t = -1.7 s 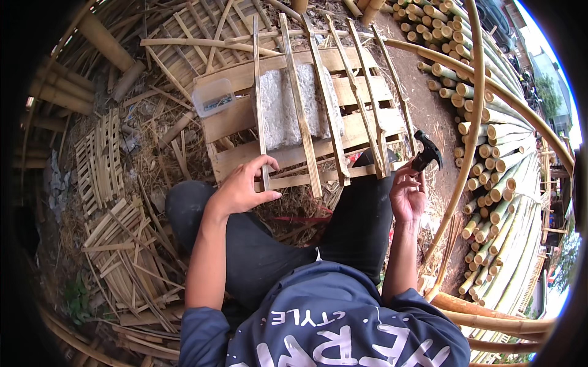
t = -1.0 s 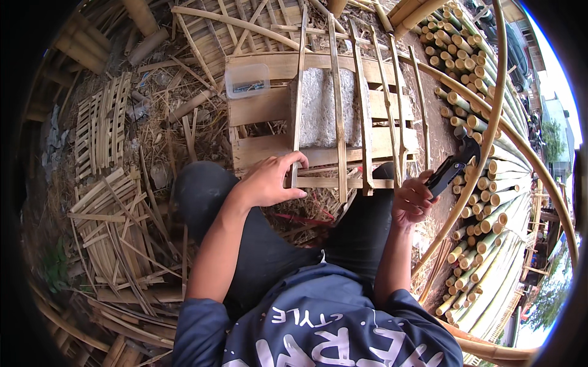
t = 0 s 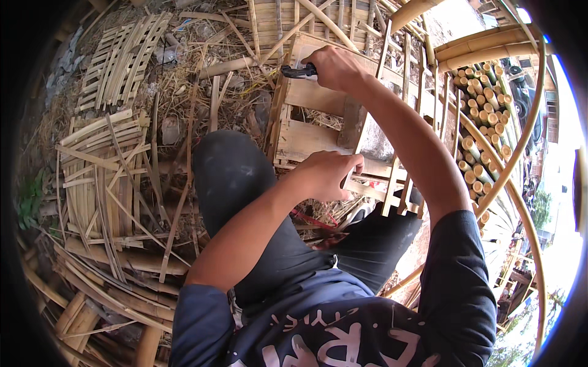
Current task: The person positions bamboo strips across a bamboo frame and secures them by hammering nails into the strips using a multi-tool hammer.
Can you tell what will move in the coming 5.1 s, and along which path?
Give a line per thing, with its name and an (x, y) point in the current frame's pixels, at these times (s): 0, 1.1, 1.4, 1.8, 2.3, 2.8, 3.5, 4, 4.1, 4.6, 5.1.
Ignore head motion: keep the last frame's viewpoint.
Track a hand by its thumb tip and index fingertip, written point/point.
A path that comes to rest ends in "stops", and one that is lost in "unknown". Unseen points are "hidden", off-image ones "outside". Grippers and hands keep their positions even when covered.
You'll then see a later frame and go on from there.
black multi-tool hammer: (301, 71) (292, 74) (294, 71) (293, 69) (306, 58) (355, 56) (451, 130) (457, 189) (453, 196) (451, 214) (454, 219)
slatted bamboo frame: (406, 128) (401, 121) (403, 122) (402, 122) (402, 121) (402, 129) (406, 134) (406, 146) (405, 147) (410, 149) (422, 132)
pair of bamboo strips: (440, 101) (440, 101) (440, 101) (440, 101) (440, 101) (440, 101) (440, 101) (454, 157) (453, 159) (452, 163) (455, 144)
left hand: (345, 199)/(353, 171) (341, 196)/(352, 173) (341, 197)/(351, 173) (342, 196)/(351, 173) (343, 198)/(351, 173) (344, 200)/(349, 173) (337, 197)/(345, 171) (335, 201)/(343, 172) (336, 201)/(343, 173) (336, 196)/(342, 170) (355, 170)/(357, 147)
right hand: (321, 72)/(315, 68) (309, 68)/(307, 68) (312, 66)/(301, 62) (314, 67)/(301, 62) (313, 66)/(309, 57) (329, 64)/(331, 64) (430, 127)/(433, 110) (439, 185)/(445, 164) (435, 193)/(442, 170) (437, 207)/(444, 191) (443, 211)/(448, 196)

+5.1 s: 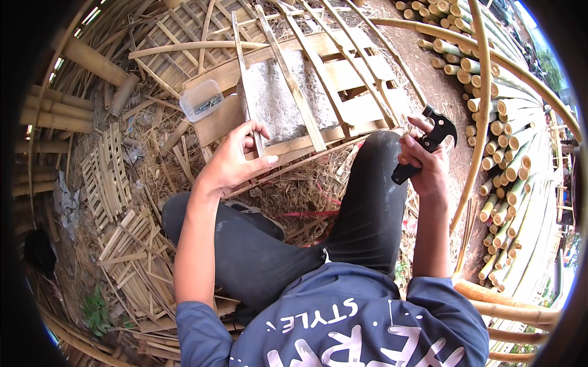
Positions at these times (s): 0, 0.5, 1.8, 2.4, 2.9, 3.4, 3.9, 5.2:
black multi-tool hammer: (430, 141) (426, 143) (318, 69) (338, 105) (305, 118) (284, 124) (288, 122) (282, 129)
slatted bamboo frame: (314, 78) (318, 70) (323, 61) (315, 64) (322, 70) (319, 72) (317, 75) (314, 76)
pair of bamboo strips: (361, 60) (360, 60) (353, 56) (347, 47) (355, 70) stops
small metal nail: hidden hidden hidden (300, 109) (267, 130) (257, 132) stops
left hand: (275, 162)/(268, 140) (272, 154)/(265, 132) (272, 151)/(269, 127) (271, 148)/(255, 115) (266, 141)/(249, 120) (261, 142)/(252, 124) (265, 140)/(255, 126) (266, 139)/(255, 127)
right hand: (407, 140)/(408, 119) (404, 142)/(406, 123) (292, 68)/(291, 65) (307, 107)/(303, 101) (270, 133)/(273, 125) (262, 134)/(267, 132) (265, 131)/(271, 130) (266, 132)/(279, 140)

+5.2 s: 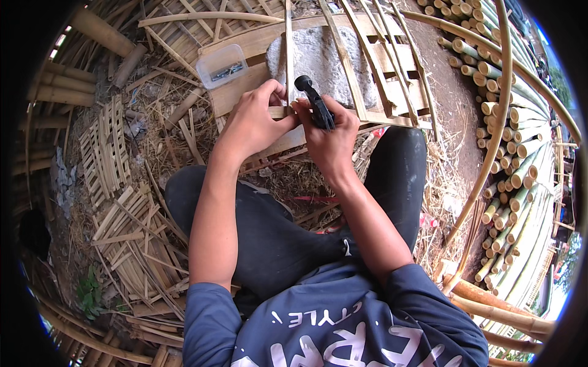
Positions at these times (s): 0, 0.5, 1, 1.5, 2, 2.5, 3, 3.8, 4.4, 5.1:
black multi-tool hammer: (316, 104) (313, 105) (315, 106) (316, 113) (316, 114) (316, 115) (314, 120) (315, 118) (355, 142) (357, 171)
slatted bamboo frame: (355, 53) (355, 55) (355, 55) (356, 55) (358, 56) (357, 56) (358, 61) (361, 69) stops
left hand: (296, 113)/(284, 99) (293, 110)/(286, 84) (293, 111)/(288, 85) (292, 116)/(288, 89) (293, 109)/(288, 97) (291, 106)/(290, 97) (290, 105)/(288, 99) (292, 101)/(288, 96) (294, 102)/(287, 98) (297, 104)/(290, 100)
right hand: (298, 105)/(311, 115) (297, 104)/(308, 113) (301, 111)/(308, 113) (305, 118)/(307, 109) (305, 116)/(305, 107) (306, 119)/(305, 106) (302, 123)/(302, 93) (294, 122)/(304, 97) (349, 153)/(346, 127) (362, 194)/(352, 168)

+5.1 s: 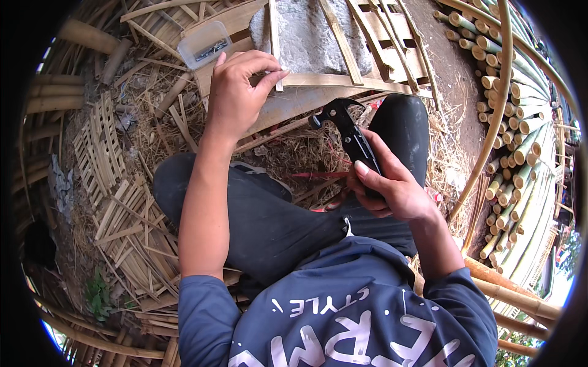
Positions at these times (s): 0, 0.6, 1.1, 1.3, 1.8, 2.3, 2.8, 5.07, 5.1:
black multi-tool hammer: (354, 139) (332, 70) (338, 68) (344, 65) (346, 66) (342, 67) (347, 68) (437, 42) (437, 39)
right hand: (360, 164)/(348, 138) (339, 100)/(348, 69) (339, 99)/(348, 62) (339, 104)/(351, 60) (343, 104)/(358, 57) (339, 105)/(354, 53) (340, 109)/(357, 57) (418, 42)/(421, 44) (417, 39)/(421, 42)

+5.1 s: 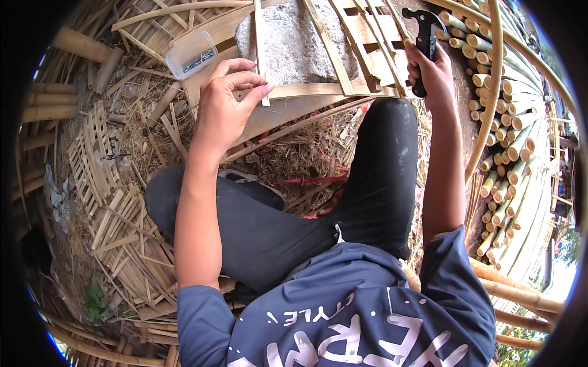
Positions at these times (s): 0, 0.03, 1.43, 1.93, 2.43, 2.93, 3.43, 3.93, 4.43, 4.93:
black multi-tool hammer: (424, 43) (425, 41) (403, 41) (421, 25) (501, 45) (505, 118) (485, 158) (465, 190) (449, 191) (445, 201)
slatted bamboo frame: (338, 39) (337, 39) (330, 43) (329, 24) (387, 4) (409, 50) (395, 75) (385, 88) (381, 89) (370, 87)
pair of bamboo strips: (379, 39) (379, 38) (377, 39) (388, 21) (457, 24) (466, 76) (452, 93) (440, 125) (438, 125) (420, 116)
left hand: (268, 87)/(263, 81) (266, 87)/(262, 81) (262, 96)/(255, 97) (258, 96)/(254, 98) (258, 71)/(257, 68) (279, 61)/(278, 57) (292, 49)/(291, 45) (274, 45)/(273, 41) (275, 49)/(273, 40) (273, 45)/(267, 41)
right hand: (405, 45)/(409, 46) (404, 41)/(409, 44) (403, 47)/(409, 39) (425, 34)/(429, 23) (493, 48)/(503, 44) (490, 110)/(495, 116) (469, 147)/(470, 159) (451, 177)/(449, 187) (441, 185)/(443, 193) (437, 199)/(443, 195)

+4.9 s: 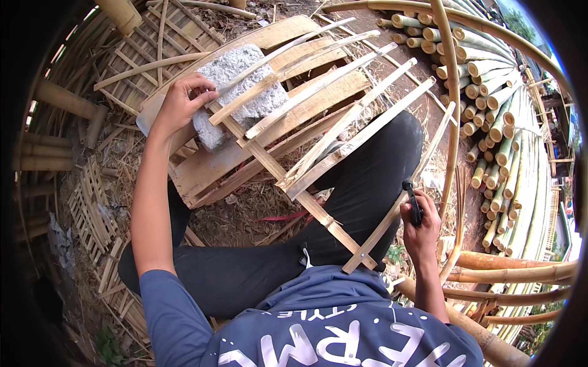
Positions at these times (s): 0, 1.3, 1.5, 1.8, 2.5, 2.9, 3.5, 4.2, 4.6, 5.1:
black multi-tool hammer: (413, 205) (418, 204) (415, 208) (409, 200) (393, 233) (449, 217) (316, 89) (327, 81) (325, 84) (338, 138)
slatted bamboo frame: (303, 115) (309, 118) (309, 114) (312, 103) (301, 105) (298, 105) (289, 89) (284, 98) (283, 103) (289, 103)
pair of bamboo strips: (354, 128) (350, 125) (351, 120) (347, 109) (327, 97) (328, 95) (297, 106) (319, 98) (316, 100) (330, 153)
left hand: (216, 97)/(211, 94) (215, 92)/(214, 89) (209, 85)/(208, 83) (213, 55)/(214, 54) (220, 60)/(220, 59) (222, 64)/(221, 63) stops
right hand: (403, 205)/(411, 200) (400, 209)/(405, 197) (398, 211)/(404, 200) (390, 204)/(396, 197) (372, 238)/(381, 231) (427, 201)/(433, 206) (314, 100)/(315, 85) (333, 113)/(325, 71) (336, 112)/(324, 69) (351, 154)/(333, 131)

